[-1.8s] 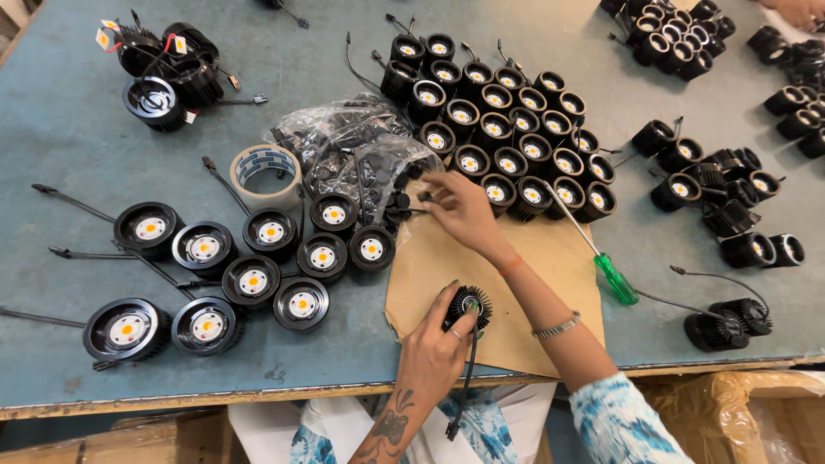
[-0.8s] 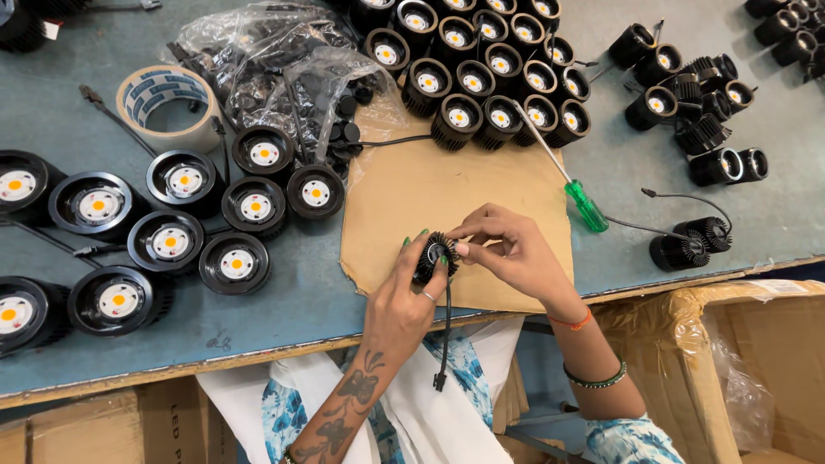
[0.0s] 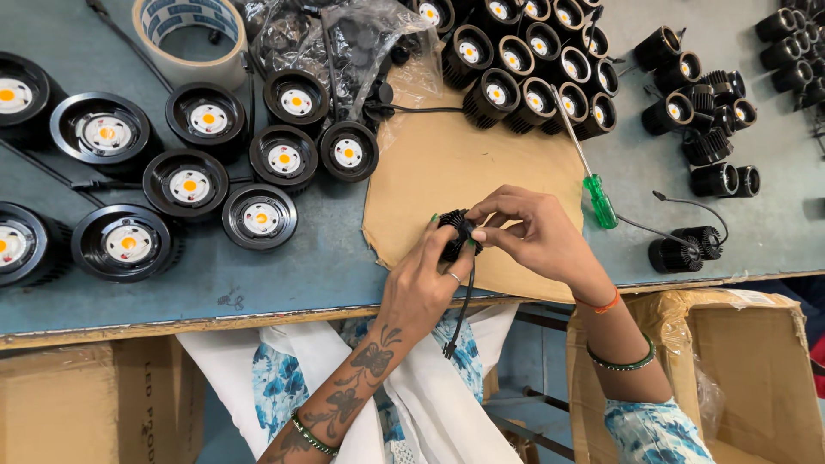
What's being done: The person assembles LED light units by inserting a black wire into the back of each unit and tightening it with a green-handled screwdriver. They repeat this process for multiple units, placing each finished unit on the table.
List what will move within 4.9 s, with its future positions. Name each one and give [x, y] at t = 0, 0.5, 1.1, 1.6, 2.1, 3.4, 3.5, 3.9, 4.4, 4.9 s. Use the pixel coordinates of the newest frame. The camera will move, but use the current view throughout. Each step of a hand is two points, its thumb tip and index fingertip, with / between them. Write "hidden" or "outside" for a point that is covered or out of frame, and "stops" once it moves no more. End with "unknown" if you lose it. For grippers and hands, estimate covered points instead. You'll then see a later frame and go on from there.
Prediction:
green-handled screwdriver: [588, 171] [588, 171] [588, 171] [588, 171] [606, 165] [601, 218] [647, 234] [705, 243] [582, 204] [691, 210]
left hand: [458, 263]/[471, 246] [459, 264]/[468, 252] [461, 260]/[456, 215] [454, 261]/[462, 232] [451, 260]/[457, 231] [463, 236]/[467, 218] [461, 238]/[465, 220] [462, 238]/[468, 221] [448, 242]/[456, 222] [445, 269]/[446, 211]
right hand: [476, 235]/[470, 219] [474, 238]/[467, 219] [473, 240]/[478, 204] [553, 178]/[573, 150] [590, 179]/[597, 169] [620, 211]/[570, 231] [611, 216]/[566, 238] [631, 206]/[587, 232] [528, 195]/[514, 224] [632, 212]/[581, 236]

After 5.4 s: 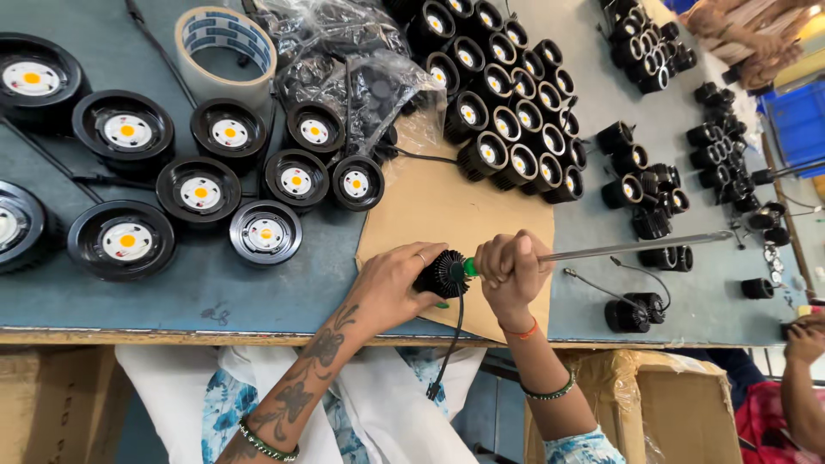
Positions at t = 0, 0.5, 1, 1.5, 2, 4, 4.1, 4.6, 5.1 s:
black finned LED light with cable: [442, 275] [440, 273] [438, 273] [440, 278] [429, 187] outside stops
black finned LED light with cable: [623, 192] [623, 192] [623, 192] [623, 192] [623, 192] [623, 192] [623, 192] [605, 191] [578, 190]
green-handled screwdriver: [586, 253] [583, 240] [523, 251] [582, 256] [493, 264] hidden hidden [474, 282] [512, 266]
small round black cap: hidden hidden hidden [443, 274] [422, 180] hidden hidden hidden hidden
left hand: [440, 301]/[444, 247] [438, 299]/[446, 247] [438, 300]/[445, 247] [433, 301]/[437, 247] [422, 216]/[416, 156] [576, 69]/[578, 52] [595, 136]/[604, 117] [568, 212]/[606, 202] [557, 217]/[571, 167]
right hand: [520, 240]/[508, 267] [507, 238]/[501, 268] [554, 245]/[528, 271] [561, 250]/[553, 278] [502, 264]/[516, 281] [452, 292]/[465, 299] [452, 288]/[463, 295] [465, 272]/[475, 268] [513, 269]/[528, 261]

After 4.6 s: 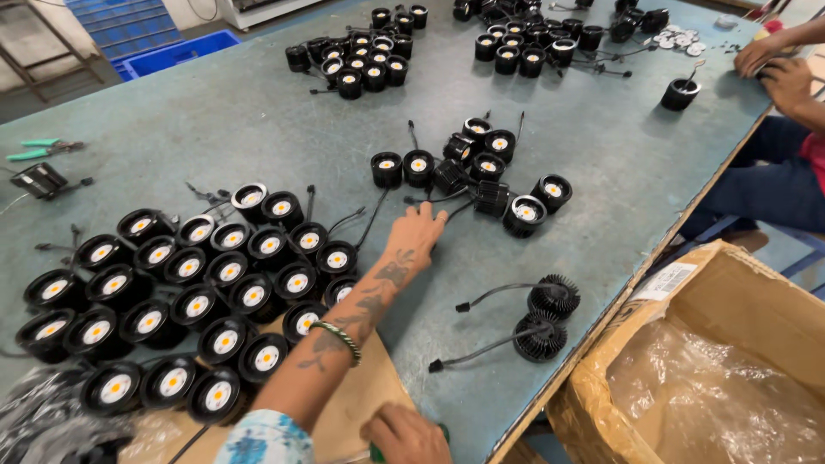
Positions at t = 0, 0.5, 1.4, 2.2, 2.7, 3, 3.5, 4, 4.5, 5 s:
black finned LED light with cable: [380, 264] [304, 348] outside outside outside outside outside outside outside outside
green-handled screwdriver: [380, 454] [360, 445] [355, 455] stops
left hand: [426, 254]/[443, 213] [324, 382]/[298, 312] outside outside outside outside outside outside outside outside
right hand: [366, 450]/[372, 434] [370, 439]/[373, 417] outside outside outside outside outside outside outside outside

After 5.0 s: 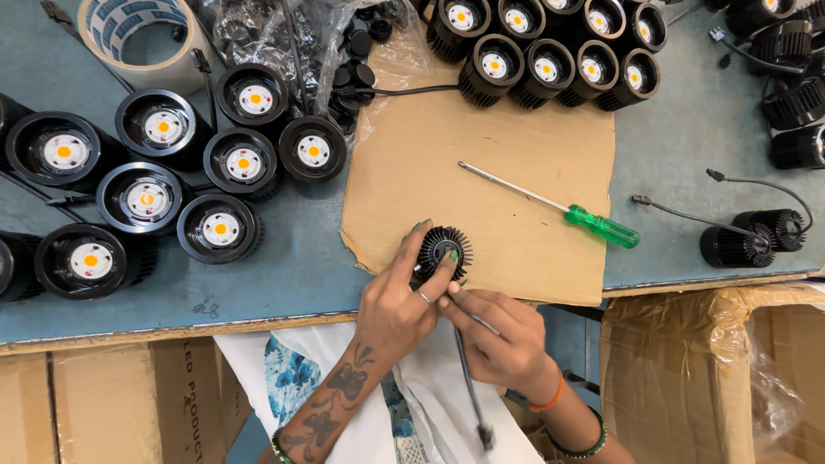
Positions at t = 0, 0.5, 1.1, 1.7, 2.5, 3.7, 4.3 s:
black finned LED light with cable: [442, 255] [441, 254] [440, 255] [437, 253] [441, 228] [438, 231] [426, 231]
left hand: [441, 284]/[453, 255] [444, 271]/[451, 257] [446, 283]/[449, 276] [437, 280]/[450, 266] [428, 259]/[445, 245] [432, 258]/[443, 244] [422, 260]/[428, 247]
right hand: [468, 317]/[448, 299] [454, 247]/[452, 230] [451, 257]/[460, 240] [447, 256]/[462, 243] [443, 156]/[444, 145] [504, 150]/[498, 137] [485, 149]/[483, 132]

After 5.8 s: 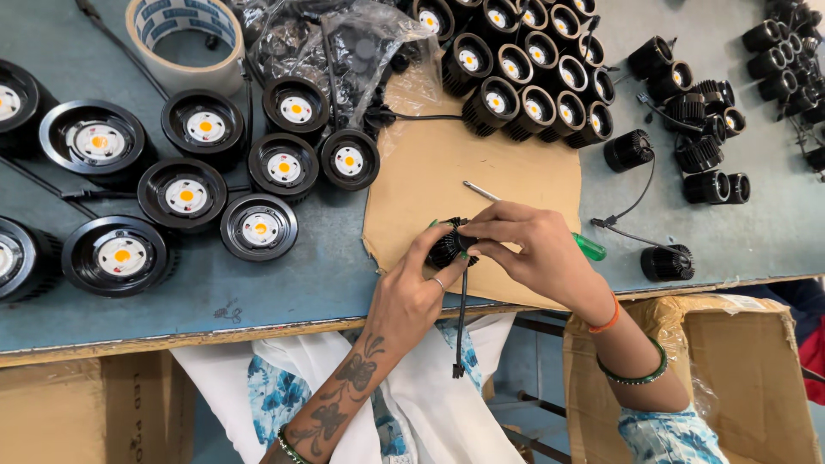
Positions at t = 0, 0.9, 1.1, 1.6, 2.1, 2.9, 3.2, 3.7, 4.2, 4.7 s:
left hand: [441, 276]/[467, 258] [441, 275]/[458, 237] [442, 274]/[456, 243] [438, 275]/[448, 245] [438, 277]/[437, 223] [454, 278]/[441, 226] [469, 275]/[456, 213] [468, 277]/[460, 212] [469, 276]/[460, 214] [467, 269]/[459, 206]

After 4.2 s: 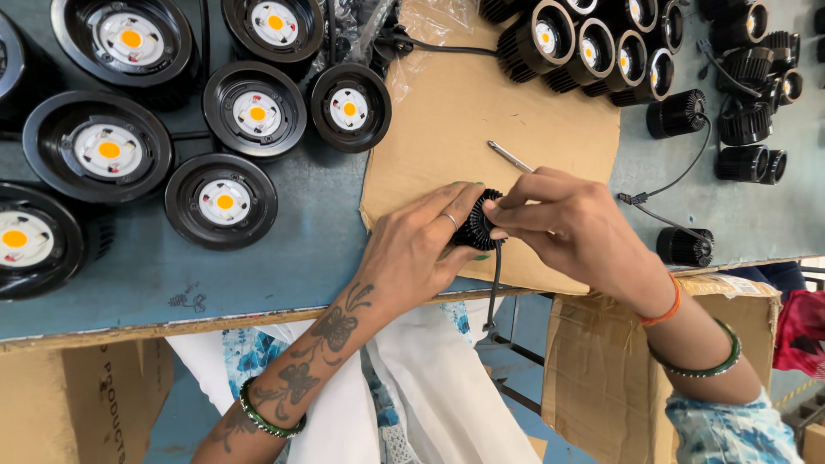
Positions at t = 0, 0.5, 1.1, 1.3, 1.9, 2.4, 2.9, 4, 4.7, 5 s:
black finned LED light with cable: [480, 219] [475, 215] [468, 211] [466, 212] [457, 213] [447, 213] [451, 208] [449, 225] [457, 250] [622, 254]
small round black cap: [494, 217] [488, 213] [484, 210] [480, 209] [465, 210] [452, 210] [559, 192] hidden hidden hidden
left hand: [478, 256]/[478, 184] [477, 247]/[478, 174] [467, 244]/[472, 209] [465, 246]/[470, 211] [453, 244]/[457, 210] [439, 248]/[447, 204] [446, 242]/[438, 179] [425, 254]/[409, 202] [404, 266]/[395, 213] [381, 246]/[379, 199]
right hand: [503, 234]/[486, 213] [498, 225]/[487, 197] [495, 218]/[494, 193] [486, 217]/[488, 202] [543, 203]/[568, 175] [496, 245]/[515, 200] [557, 198]/[550, 176] [482, 231]/[470, 220] [441, 278]/[481, 226] [603, 252]/[631, 241]

